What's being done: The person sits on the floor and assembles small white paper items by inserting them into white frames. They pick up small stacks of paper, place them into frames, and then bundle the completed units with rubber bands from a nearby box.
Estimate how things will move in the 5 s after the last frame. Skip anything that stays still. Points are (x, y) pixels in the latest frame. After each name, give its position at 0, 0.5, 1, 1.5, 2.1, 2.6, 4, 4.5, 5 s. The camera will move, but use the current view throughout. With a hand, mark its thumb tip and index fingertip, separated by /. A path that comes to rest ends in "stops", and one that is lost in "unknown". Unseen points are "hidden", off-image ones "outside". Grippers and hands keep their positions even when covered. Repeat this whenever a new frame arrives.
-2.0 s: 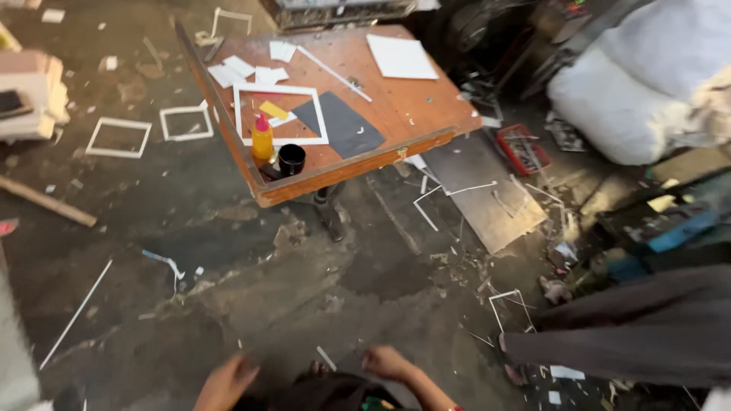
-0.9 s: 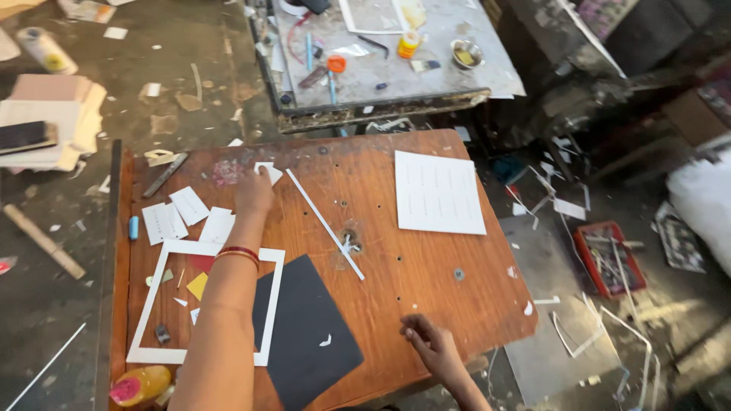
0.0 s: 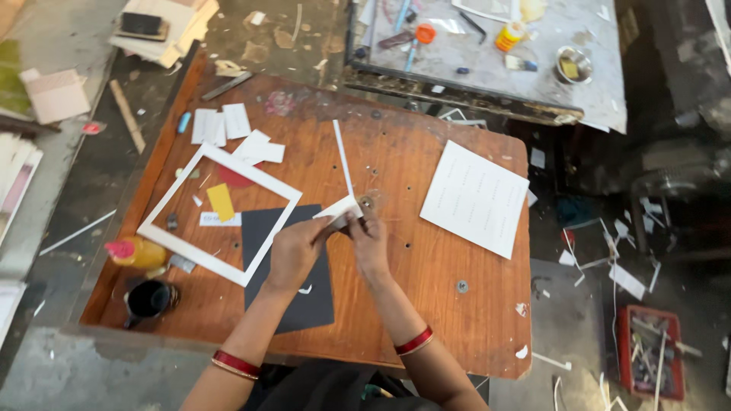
small stack of white cards: (340, 211) (318, 227) (216, 221) (208, 233) (209, 232) (206, 226) (212, 235) (239, 222) (319, 248)
small white card: (236, 120) (236, 120) (221, 115) hidden hidden hidden hidden hidden hidden
overlapping small white cards: (209, 127) (209, 127) (209, 127) (188, 123) (178, 122) (216, 180) hidden hidden hidden
left hand: (328, 228)/(327, 215) (315, 222)/(320, 215) (239, 217)/(228, 199) (238, 226)/(236, 217) (237, 223)/(236, 212) (213, 221)/(236, 200) (235, 221)/(230, 205) (257, 233)/(253, 208) (318, 233)/(328, 216)
right hand: (350, 212)/(344, 203) (333, 214)/(335, 201) (220, 129)/(260, 93) (210, 138)/(251, 96) (200, 126)/(239, 102) (247, 194)/(250, 168) (277, 159)/(274, 148) (276, 245)/(271, 220) (319, 303)/(336, 225)

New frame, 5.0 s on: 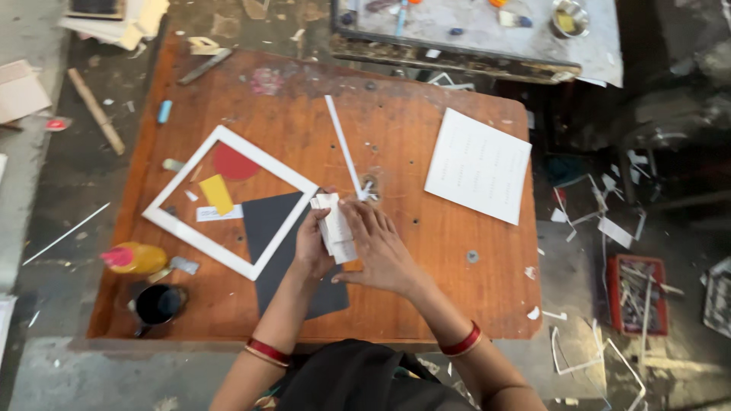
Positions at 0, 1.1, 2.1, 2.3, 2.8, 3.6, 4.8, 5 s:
white printed card sheet: (479, 164) (472, 175) outside outside outside outside hidden hidden
small stack of white cards: (335, 227) (402, 182) hidden hidden hidden hidden hidden hidden
left hand: (324, 212)/(332, 193) (419, 178)/(418, 167) outside outside outside outside outside outside
right hand: (334, 281)/(345, 202) (507, 199)/(503, 191) (76, 407)/(67, 391) (45, 360)/(38, 352) outside outside unknown

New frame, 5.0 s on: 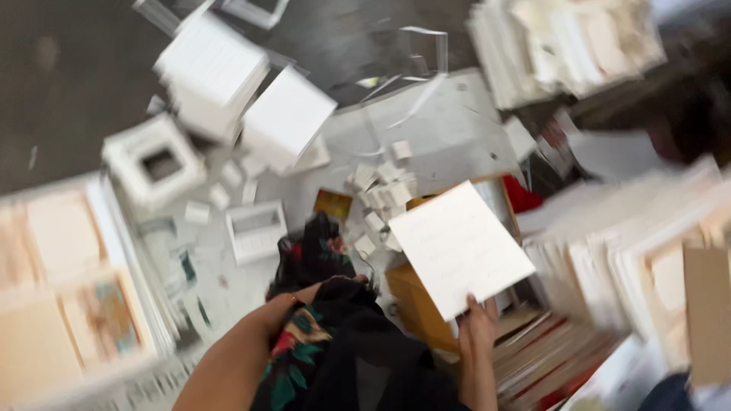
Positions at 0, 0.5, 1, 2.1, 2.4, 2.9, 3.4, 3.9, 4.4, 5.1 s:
white printed card sheet: (461, 249) (361, 173) (182, 234) (106, 265) stops
small stack of white cards: hidden hidden hidden (207, 267) (207, 265) (207, 262) (191, 280) (225, 263) (235, 251) (240, 185)
left hand: (359, 304)/(361, 279) (303, 329)/(290, 314) (281, 282)/(268, 278) (230, 269)/(230, 265) (228, 287)/(228, 271) (223, 257)/(217, 255) (203, 268)/(201, 261) (235, 249)/(238, 247) (245, 256)/(233, 241) (255, 185)/(252, 168)
right hand: (469, 297)/(480, 281) (395, 202)/(396, 184) (212, 226)/(206, 215) (288, 211)/(284, 197) (319, 293)/(311, 271) (290, 346)/(281, 333) (278, 328)/(275, 322) (297, 224)/(296, 204) (312, 246)/(305, 240) (244, 199)/(228, 166)

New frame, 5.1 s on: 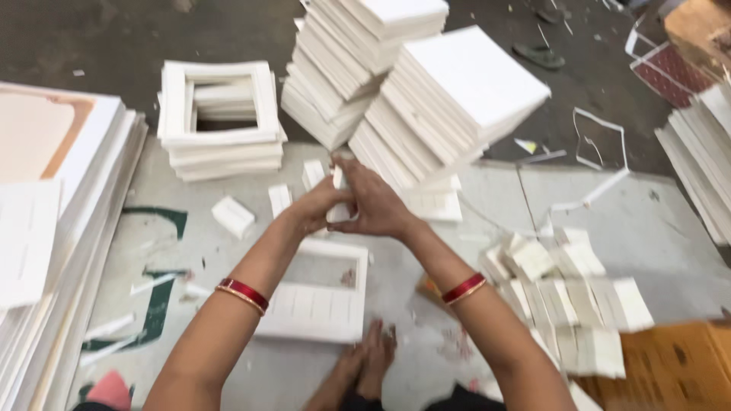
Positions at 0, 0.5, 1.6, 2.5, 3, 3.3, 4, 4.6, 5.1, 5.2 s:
small stack of white cards: (339, 192) (340, 168) (326, 218) (327, 217) (290, 188) (288, 181) (300, 212) (312, 197) (360, 211) (378, 223)
fanned stack of white cards: (345, 186) (345, 186) (345, 186) (345, 186) (337, 183) (338, 185) (360, 212) hidden hidden hidden
left hand: (375, 190)/(377, 165) (358, 154)/(364, 136) (338, 225)/(320, 219) (336, 216)/(330, 197) (298, 191)/(284, 174) (292, 184)/(284, 169) (303, 203)/(287, 188) (307, 173)/(315, 180) (382, 215)/(365, 182) (397, 230)/(385, 192)
right hand: (329, 227)/(334, 154) (324, 201)/(340, 121) (319, 215)/(337, 212) (337, 220)/(331, 196) (337, 180)/(363, 162) (325, 192)/(359, 181) (364, 217)/(365, 198) (324, 222)/(318, 194) (380, 190)/(361, 183) (398, 204)/(384, 194)

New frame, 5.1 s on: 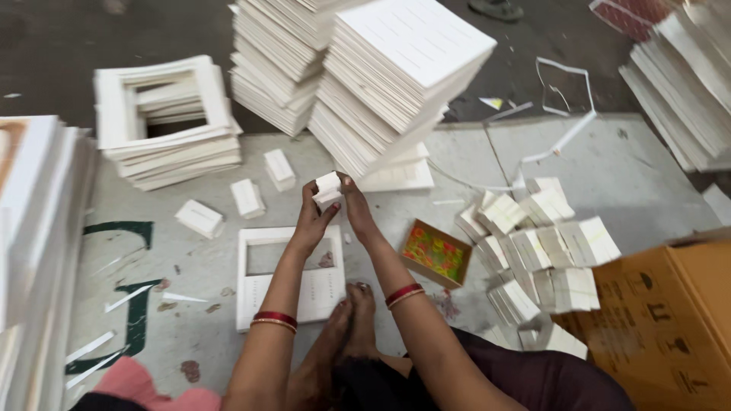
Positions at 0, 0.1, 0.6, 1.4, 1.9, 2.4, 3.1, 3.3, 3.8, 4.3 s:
small stack of white cards: (328, 190) (349, 198) (372, 225) (344, 173) (351, 170) (341, 172) (320, 162) (327, 175) (359, 227) (350, 221)
small stack of white cards: (200, 218) (200, 218) (200, 218) (195, 212) (194, 204) (189, 217) hidden hidden hidden hidden
left hand: (349, 190)/(328, 160) (369, 202)/(351, 167) (391, 232)/(381, 195) (197, 202)/(170, 231) (215, 198)/(175, 205) (199, 216)/(172, 212) (305, 130)/(317, 117) (315, 132)/(347, 130) (324, 175)/(371, 190) (314, 173)/(329, 189)
right hand: (344, 165)/(327, 161) (366, 177)/(353, 169) (388, 209)/(377, 196) (349, 173)/(345, 163) (355, 170)/(353, 164) (344, 171)/(343, 164) (327, 164)/(320, 149) (348, 171)/(347, 151) (355, 203)/(347, 193) (371, 181)/(338, 191)

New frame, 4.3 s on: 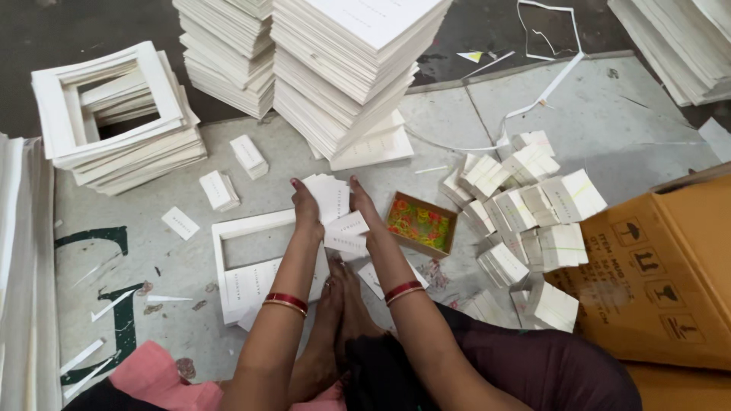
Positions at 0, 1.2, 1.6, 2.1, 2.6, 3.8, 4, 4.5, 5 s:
small stack of white cards: (329, 203) (321, 190) (299, 172) (314, 166) (344, 201) (347, 199) (333, 187) (300, 163) (316, 155)
left hand: (283, 158)/(304, 171) (329, 158)/(322, 160) (292, 132)/(296, 132) (342, 158)/(307, 139) (368, 213)/(350, 165) (370, 215)/(356, 167) (362, 194)/(335, 159) (329, 159)/(301, 131) (343, 148)/(309, 117)
right hand: (345, 159)/(312, 174) (361, 158)/(361, 143) (335, 156)/(330, 148) (321, 192)/(334, 161) (330, 225)/(343, 169) (361, 167)/(345, 162) (346, 172)/(340, 173) (349, 265)/(333, 225) (350, 262)/(342, 219)

